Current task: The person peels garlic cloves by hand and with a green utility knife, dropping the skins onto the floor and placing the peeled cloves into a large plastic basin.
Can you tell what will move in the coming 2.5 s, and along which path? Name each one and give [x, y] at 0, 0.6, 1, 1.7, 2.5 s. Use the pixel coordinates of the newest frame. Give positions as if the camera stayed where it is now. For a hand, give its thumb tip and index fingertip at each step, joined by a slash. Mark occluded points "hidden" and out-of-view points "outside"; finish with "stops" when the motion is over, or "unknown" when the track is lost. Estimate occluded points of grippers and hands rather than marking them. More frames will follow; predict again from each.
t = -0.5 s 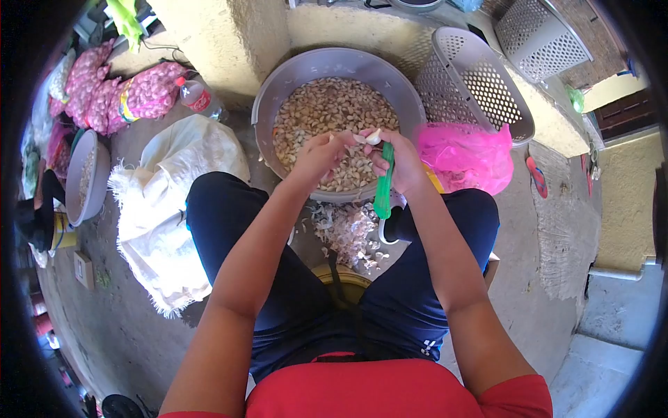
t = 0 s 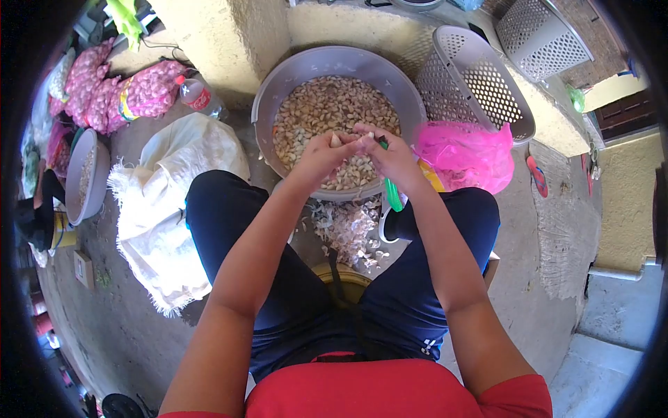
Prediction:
left hand: [362, 142]/[359, 148] [353, 151]/[349, 151] [355, 155]/[350, 154] [360, 153]/[358, 153] [355, 146]/[352, 147]
right hand: [364, 141]/[357, 130] [365, 141]/[359, 138] [363, 142]/[354, 142] [369, 143]/[363, 151] [361, 148]/[355, 139]

